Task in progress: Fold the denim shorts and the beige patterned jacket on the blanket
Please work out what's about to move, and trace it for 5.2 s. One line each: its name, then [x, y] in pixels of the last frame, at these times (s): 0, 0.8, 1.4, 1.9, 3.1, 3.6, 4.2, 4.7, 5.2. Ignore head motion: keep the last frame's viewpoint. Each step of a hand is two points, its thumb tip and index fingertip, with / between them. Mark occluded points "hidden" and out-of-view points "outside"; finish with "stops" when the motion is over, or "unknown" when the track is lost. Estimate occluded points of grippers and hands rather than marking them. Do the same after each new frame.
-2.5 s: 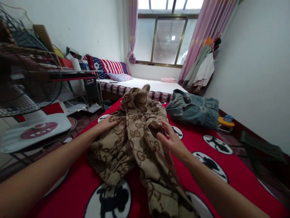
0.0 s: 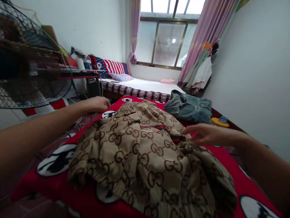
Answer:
beige patterned jacket: [150, 154] [146, 147] [150, 139] [143, 129] [140, 129] [144, 133] [146, 142] [139, 142] [148, 122]
stack of folded clothes topped with denim: [189, 109] [189, 109] [189, 109] [185, 106] [183, 104] [182, 101] [186, 104] stops
left hand: [109, 109]/[111, 109] [117, 143]/[112, 141] [162, 127]/[161, 120] [163, 126]/[161, 120] [163, 126]/[161, 120] [163, 126]/[161, 120] [155, 126]/[156, 122] [123, 120]/[121, 109] [132, 92]/[127, 83]
right hand: [192, 142]/[181, 136] [172, 124]/[171, 127] [181, 125]/[185, 119] [199, 111]/[198, 104] [184, 109]/[183, 102] [174, 111]/[179, 105] [162, 119]/[167, 116] [158, 128]/[158, 116] [165, 97]/[169, 85]

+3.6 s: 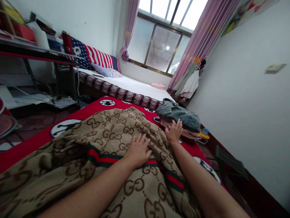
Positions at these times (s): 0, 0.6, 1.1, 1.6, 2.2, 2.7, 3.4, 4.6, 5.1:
beige patterned jacket: [122, 160] [124, 178] [112, 183] [131, 148] [129, 154] [131, 155] [127, 167] [121, 183] [117, 183]
left hand: [152, 150]/[150, 139] [140, 152]/[143, 144] [89, 141]/[89, 121] [110, 97]/[105, 82] [125, 159]/[125, 143] [125, 157]/[125, 142] [117, 174]/[120, 152] unknown
right hand: [167, 127]/[173, 120] [152, 139]/[158, 134] [145, 154]/[146, 135] [159, 111]/[167, 95] [145, 162]/[145, 152] [148, 164]/[146, 156] outside/[176, 213] outside [141, 194]/[139, 192]

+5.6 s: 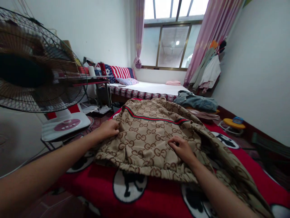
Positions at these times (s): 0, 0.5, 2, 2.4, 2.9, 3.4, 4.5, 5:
beige patterned jacket: [154, 138] [153, 137] [152, 139] [149, 136] [150, 134] [155, 139] [154, 140] [158, 140]
right hand: [170, 142]/[168, 144] [170, 143]/[168, 143] [211, 118]/[210, 118] [173, 108]/[179, 101] [170, 110]/[174, 107] [168, 122]/[169, 119] [162, 123]/[158, 121] [152, 129]/[148, 128]

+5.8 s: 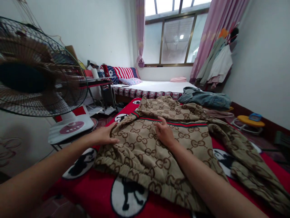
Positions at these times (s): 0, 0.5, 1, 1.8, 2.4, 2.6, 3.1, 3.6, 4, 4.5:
beige patterned jacket: [163, 145] [163, 143] [171, 140] [168, 135] [168, 128] [167, 127] [168, 127] [173, 139] [172, 138] [175, 138]
left hand: [119, 141]/[119, 123] [123, 134]/[124, 119] [165, 167]/[167, 167] [162, 125]/[156, 118] [162, 126]/[156, 118] [163, 126]/[159, 117] [163, 126]/[157, 119] [160, 126]/[156, 119] [160, 126]/[157, 119] [166, 125]/[158, 119]
right hand: [157, 128]/[153, 125] [160, 109]/[162, 107] [170, 119]/[175, 117] [179, 108]/[180, 101] [153, 101]/[154, 97] [157, 101]/[156, 101] [147, 107]/[148, 106] [151, 114]/[150, 113] [157, 150]/[147, 139] [156, 168]/[148, 158]

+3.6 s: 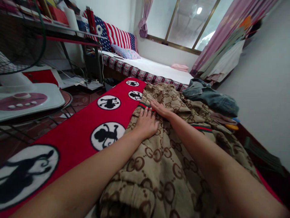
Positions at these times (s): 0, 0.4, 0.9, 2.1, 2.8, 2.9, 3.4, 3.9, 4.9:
beige patterned jacket: [170, 139] [176, 146] [180, 147] [171, 142] [176, 144] [178, 148] [176, 145] [174, 139] [178, 138]
left hand: [159, 122]/[155, 113] [159, 122]/[156, 112] [167, 122]/[157, 112] [166, 124]/[163, 116] [165, 121]/[163, 116] [159, 113]/[160, 110] [144, 98]/[145, 96] [149, 99]/[152, 94] [161, 102]/[161, 97]
right hand: [150, 105]/[147, 102] [159, 170]/[146, 150] [155, 204]/[144, 183] [203, 113]/[205, 103] [239, 74]/[236, 80] [248, 53]/[246, 63] [132, 197]/[129, 178] [134, 165]/[134, 162] [138, 162]/[135, 159]

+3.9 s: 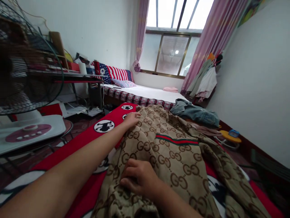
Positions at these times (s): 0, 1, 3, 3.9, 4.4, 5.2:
beige patterned jacket: [161, 154] [166, 154] [162, 163] [152, 159] [153, 160] [146, 151]
left hand: [138, 120]/[141, 115] [150, 121]/[150, 117] [154, 136]/[154, 131] [149, 134]/[151, 120] [150, 111]/[153, 111] [158, 133]/[160, 128]
right hand: [120, 183]/[122, 182] [123, 180]/[121, 178] [249, 140]/[242, 141] [206, 212]/[207, 186] [205, 201]/[202, 177] [142, 190]/[145, 161]

